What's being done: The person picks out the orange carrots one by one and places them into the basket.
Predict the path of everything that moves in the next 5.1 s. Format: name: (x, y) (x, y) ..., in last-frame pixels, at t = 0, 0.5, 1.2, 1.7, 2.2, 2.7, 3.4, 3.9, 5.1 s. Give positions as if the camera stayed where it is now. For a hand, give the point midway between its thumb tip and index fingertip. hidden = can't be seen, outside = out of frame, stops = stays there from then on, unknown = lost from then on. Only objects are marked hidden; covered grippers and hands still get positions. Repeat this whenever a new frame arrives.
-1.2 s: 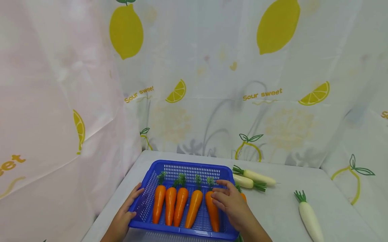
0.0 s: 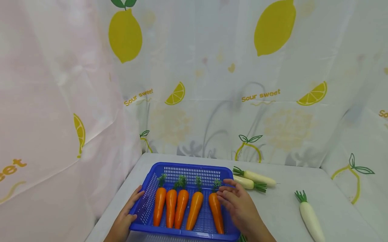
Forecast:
orange carrot with green top: (243, 207) (243, 207) (243, 207) (243, 207) (243, 212) (243, 211) (245, 210) (243, 206) (242, 198)
right hand: (221, 187) (238, 189) (241, 198) (241, 206) (240, 207) (239, 207) (245, 206) (246, 203) (246, 194)

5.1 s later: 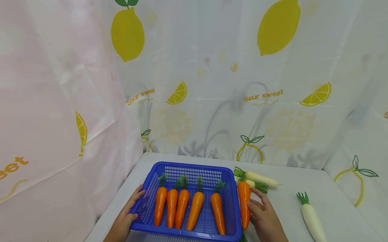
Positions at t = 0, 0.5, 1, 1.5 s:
orange carrot with green top: (244, 200) (239, 198) (224, 194) (217, 192)
right hand: (247, 195) (241, 192) (225, 186) (217, 186)

